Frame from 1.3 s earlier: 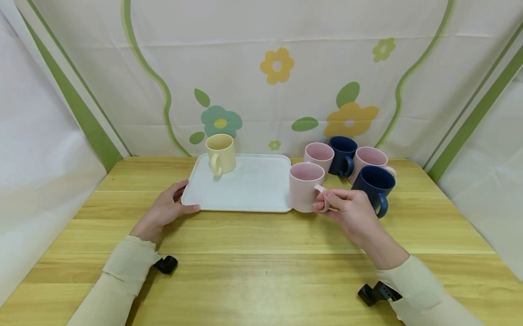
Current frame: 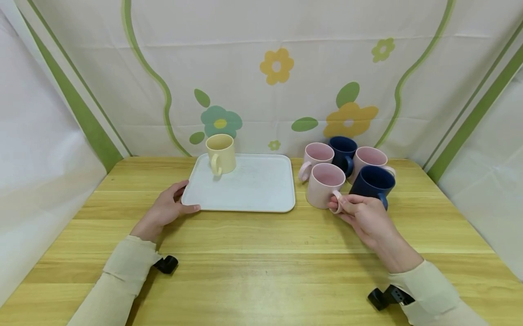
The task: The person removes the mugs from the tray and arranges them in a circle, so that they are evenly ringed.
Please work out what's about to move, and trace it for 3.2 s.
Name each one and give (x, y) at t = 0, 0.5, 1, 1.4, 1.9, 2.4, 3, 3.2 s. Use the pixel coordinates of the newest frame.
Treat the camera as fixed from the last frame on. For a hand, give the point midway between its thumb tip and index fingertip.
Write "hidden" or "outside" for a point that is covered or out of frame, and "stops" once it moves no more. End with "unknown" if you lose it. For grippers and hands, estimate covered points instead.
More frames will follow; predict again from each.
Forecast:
right hand: (337, 198) (333, 196) (348, 185) (336, 170) (298, 167) (259, 171) (230, 166) (224, 167)

